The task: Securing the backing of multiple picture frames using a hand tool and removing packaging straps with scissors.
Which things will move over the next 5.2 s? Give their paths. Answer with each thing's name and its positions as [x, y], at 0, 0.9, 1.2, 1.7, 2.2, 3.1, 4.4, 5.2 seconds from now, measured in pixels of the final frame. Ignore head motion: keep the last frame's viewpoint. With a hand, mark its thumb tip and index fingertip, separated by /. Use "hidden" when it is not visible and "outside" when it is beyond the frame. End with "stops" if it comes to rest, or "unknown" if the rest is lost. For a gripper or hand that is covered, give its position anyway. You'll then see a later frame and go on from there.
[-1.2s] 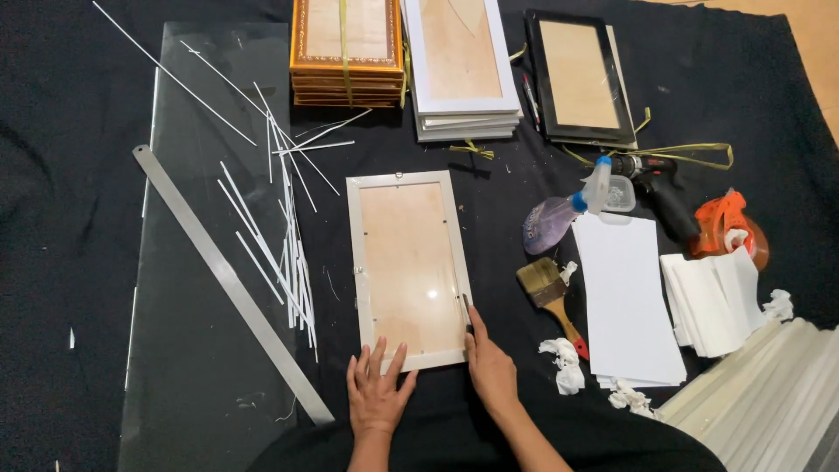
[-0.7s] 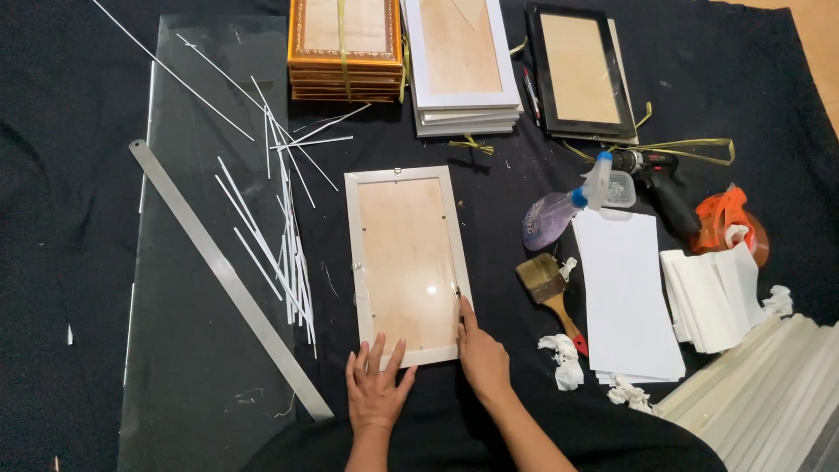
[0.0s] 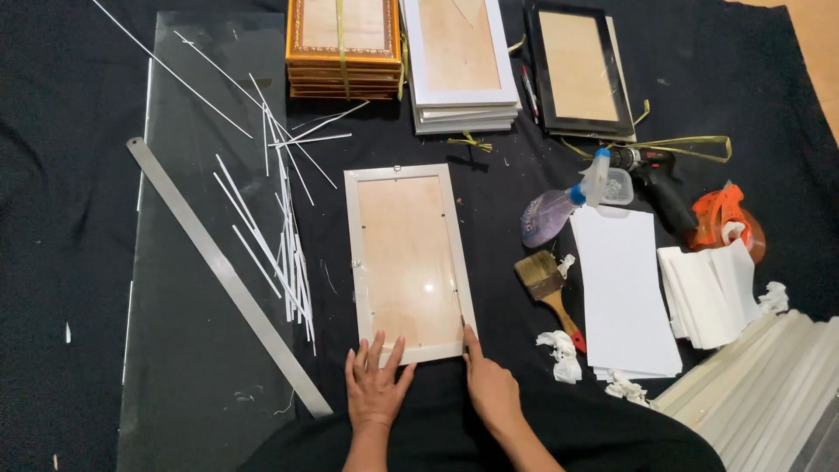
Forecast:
red-handled utility knife: [465, 328] [470, 348] [477, 353] [410, 345] [393, 351] [396, 351] [408, 346] [414, 348]
left hand: [411, 366]/[402, 338] [413, 364]/[404, 339] [412, 365]/[406, 339] [407, 359]/[357, 329] stops
right hand: [466, 357]/[469, 328] [469, 377]/[474, 348] [478, 383]/[483, 352] [424, 356]/[406, 337] [411, 360]/[389, 343] [416, 360]/[394, 343] [431, 354]/[408, 339] [446, 351]/[411, 342]

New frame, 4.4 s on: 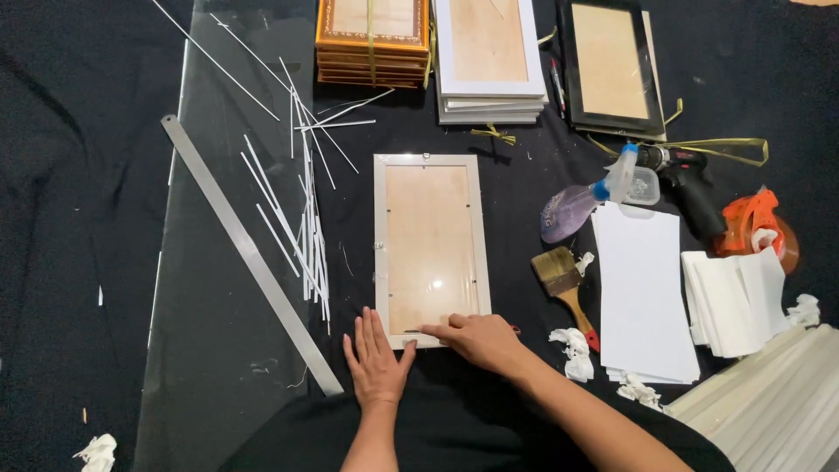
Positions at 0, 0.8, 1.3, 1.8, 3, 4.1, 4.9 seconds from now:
red-handled utility knife: [419, 330] [426, 333] [435, 331] [459, 331] [459, 330] [487, 329] [495, 328]
right hand: [443, 340]/[420, 324] [457, 339]/[423, 327] [456, 339]/[431, 326] [482, 340]/[457, 325] [481, 339]/[456, 325] [512, 340]/[485, 325] [513, 338]/[492, 324]

